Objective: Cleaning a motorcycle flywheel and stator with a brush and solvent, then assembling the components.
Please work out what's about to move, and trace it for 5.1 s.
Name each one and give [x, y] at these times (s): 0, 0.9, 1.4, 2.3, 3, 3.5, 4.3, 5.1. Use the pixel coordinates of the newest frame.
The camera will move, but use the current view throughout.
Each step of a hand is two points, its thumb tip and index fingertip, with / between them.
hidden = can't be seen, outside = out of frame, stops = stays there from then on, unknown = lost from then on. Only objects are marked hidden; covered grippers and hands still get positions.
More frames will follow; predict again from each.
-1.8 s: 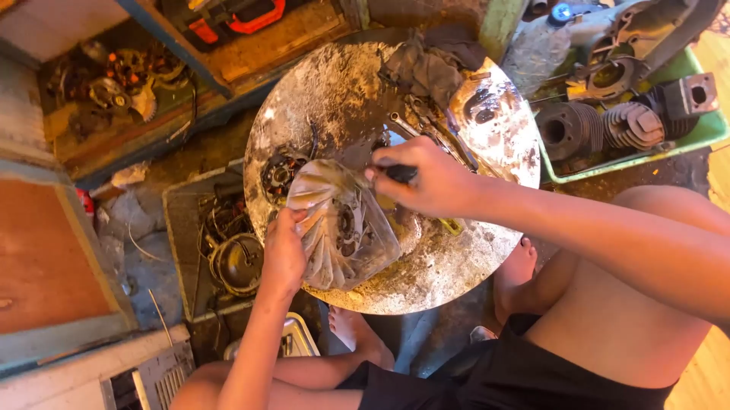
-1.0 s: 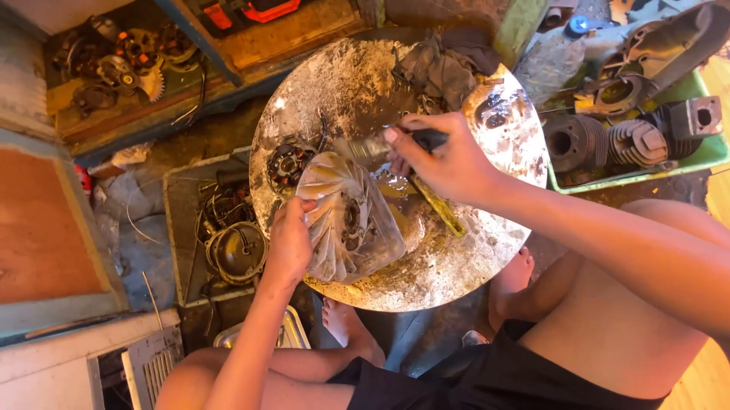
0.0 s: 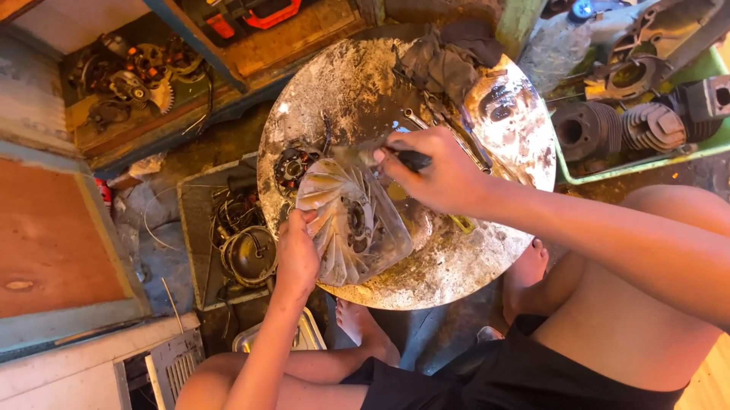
black-handled paintbrush: [386, 155] [388, 170] [389, 178] [391, 169] [390, 172] [393, 160] [400, 185] [396, 192]
left hand: [303, 212]/[317, 218] [302, 208]/[314, 216] [301, 207]/[313, 213] [286, 227]/[299, 226] [285, 228]/[299, 225] [288, 231]/[300, 230] [292, 228]/[305, 227] [288, 228]/[298, 228]
right hand: [378, 158]/[385, 177] [389, 169]/[386, 185] [390, 171]/[387, 180] [389, 164]/[385, 175] [387, 182]/[388, 194] [383, 165]/[389, 181] [399, 191]/[392, 199] [396, 182]/[388, 185]

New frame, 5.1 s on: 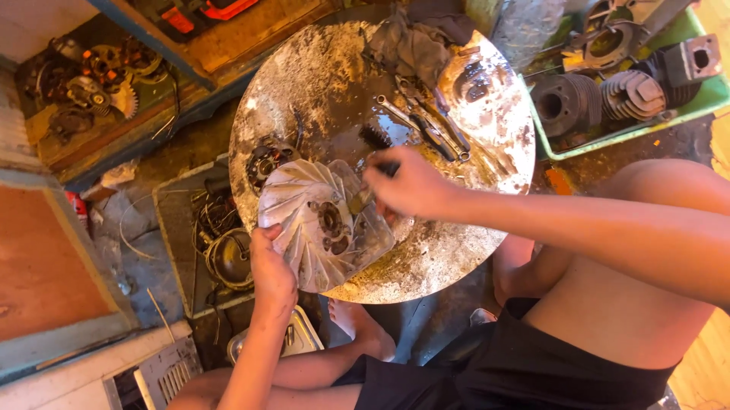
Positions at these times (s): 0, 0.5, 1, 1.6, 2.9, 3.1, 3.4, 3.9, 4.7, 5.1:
black-handled paintbrush: [371, 186] [382, 191] [379, 191] [372, 238] [362, 243] [373, 213] [379, 231] [376, 249] [355, 217] [344, 186]
left hand: [264, 229]/[276, 227] [264, 227]/[275, 226] [269, 222]/[283, 222] [274, 206]/[302, 206] [262, 210]/[284, 212] [269, 209]/[288, 212] stops
right hand: [369, 176]/[362, 179] [382, 187]/[376, 198] [380, 173]/[376, 196] [375, 249]/[371, 248] [367, 255]/[358, 257] [375, 223]/[368, 225] [383, 243]/[369, 245] [381, 259]/[371, 266] [360, 224]/[365, 229] [345, 190]/[351, 196]

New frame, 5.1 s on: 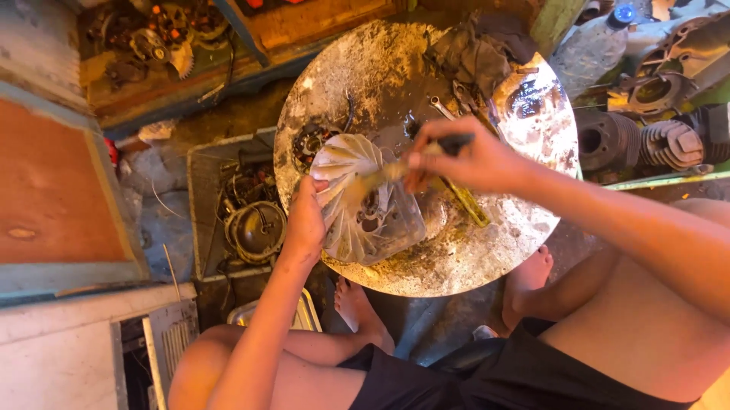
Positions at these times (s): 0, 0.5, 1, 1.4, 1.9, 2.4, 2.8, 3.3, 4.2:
black-handled paintbrush: [408, 166] [430, 128] [420, 160] [423, 187] [422, 180] [427, 239] [416, 257] [408, 248] [402, 244]
left hand: [318, 180]/[333, 186] [311, 184]/[323, 191] [311, 184]/[321, 191] [312, 178]/[331, 188] [313, 176]/[336, 189] [302, 181]/[319, 191] [301, 181]/[316, 190] [297, 186]/[311, 195] [313, 180]/[324, 188]
right hand: [409, 170]/[412, 177] [434, 122]/[438, 124] [421, 169]/[424, 171] [432, 182]/[432, 191] [418, 180]/[425, 189] [418, 256]/[420, 260] [417, 273]/[409, 277] [411, 264]/[406, 265] [411, 255]/[407, 256]

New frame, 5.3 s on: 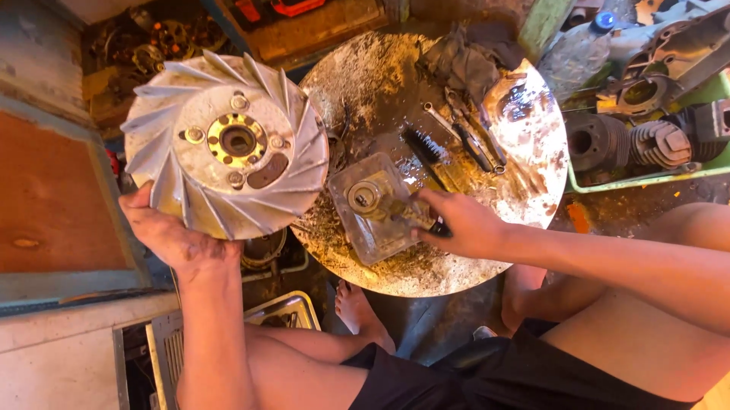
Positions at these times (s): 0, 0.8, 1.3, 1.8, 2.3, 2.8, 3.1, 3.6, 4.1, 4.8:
finned metal flywheel: [226, 146] [270, 158] [323, 190] [344, 193] [378, 184] [399, 198] [402, 221] [413, 196] [412, 196] [403, 195]
black-handled paintbrush: [417, 216] [459, 182] [563, 121] [569, 136] [541, 148] [542, 147] [557, 126] [509, 137] [442, 188] [454, 127]
clear plastic solvent tub: [379, 207] [417, 162] [526, 89] [536, 112] stops
left hand: [163, 197]/[151, 202] [198, 179]/[203, 188] [264, 186]/[271, 195] [301, 205]/[294, 199] [373, 214]/[362, 224] [408, 231]/[395, 210] [423, 265]/[402, 235] [403, 223]/[412, 217] [409, 228]/[411, 226] [399, 230]/[398, 225]
right hand: [415, 235]/[414, 209] [466, 201]/[461, 162] [557, 129]/[560, 110] [584, 160]/[574, 128] [597, 135]/[598, 93] [547, 169]/[541, 159] [564, 138]/[565, 140] [534, 121]/[507, 121] [440, 192]/[440, 192] [448, 121]/[446, 133]

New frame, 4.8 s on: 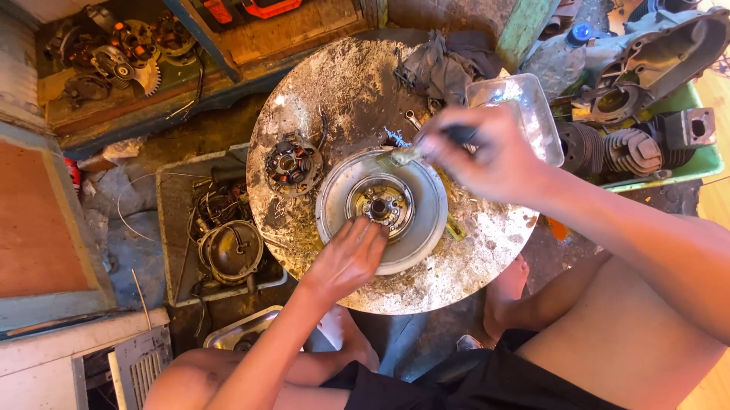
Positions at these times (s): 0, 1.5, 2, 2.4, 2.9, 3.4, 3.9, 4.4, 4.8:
finned metal flywheel: [381, 210] [392, 218] [393, 223] [375, 218] [367, 218] stops
black-handled paintbrush: [431, 145] [434, 155] [373, 172] [502, 52] [543, 119] [510, 140] stops
yellow-handled scrub brush: [427, 188] [427, 188] [427, 188] [427, 188] [427, 188] [427, 188] [428, 163] [420, 154] [411, 158]
left hand: [378, 246]/[377, 241] [385, 252]/[382, 244] [388, 252]/[383, 249] [363, 241]/[374, 234] [355, 248]/[369, 233] [354, 254]/[368, 233] [366, 278]/[377, 234] [343, 219]/[314, 192] [329, 230]/[309, 220]
right hand: [424, 140]/[423, 152] [427, 158]/[423, 160] [370, 168]/[375, 181] [499, 35]/[498, 53] [553, 132]/[555, 127] [449, 215]/[453, 205] [432, 212]/[438, 174] [463, 179]/[454, 161] [446, 179]/[428, 159]

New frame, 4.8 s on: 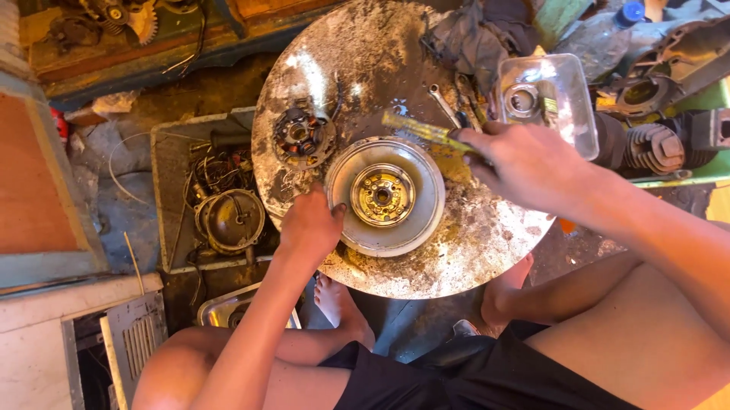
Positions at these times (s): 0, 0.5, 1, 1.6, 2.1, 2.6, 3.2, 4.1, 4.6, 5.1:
finned metal flywheel: [384, 196] [390, 192] [401, 190] [413, 194] [398, 191] [388, 193] [389, 194] [387, 193] [382, 168] [389, 99]
yellow-handled scrub brush: [453, 138] [468, 97] [538, 50] [586, 104] [570, 114] [548, 126] stops
round stator with copper coils: [303, 137] [303, 137] [303, 137] [303, 137] [303, 137] [303, 137] [307, 137] [282, 109] [243, 106] [238, 106]
left hand: [343, 208]/[321, 196] [341, 196]/[333, 189] [352, 190]/[343, 180] [371, 191]/[356, 178] [352, 183]/[341, 175] [349, 196]/[325, 182] [329, 163]/[281, 121] [310, 135]/[252, 105] [280, 119]/[217, 97] [272, 104]/[207, 97]
right hand: [478, 163]/[460, 140] [499, 124]/[484, 100] [564, 102]/[550, 73] [605, 149]/[591, 132] [545, 159]/[552, 136] [530, 147]/[540, 121] [425, 209]/[442, 177] [422, 176]/[426, 155] [415, 149]/[413, 121] [419, 75]/[402, 54]

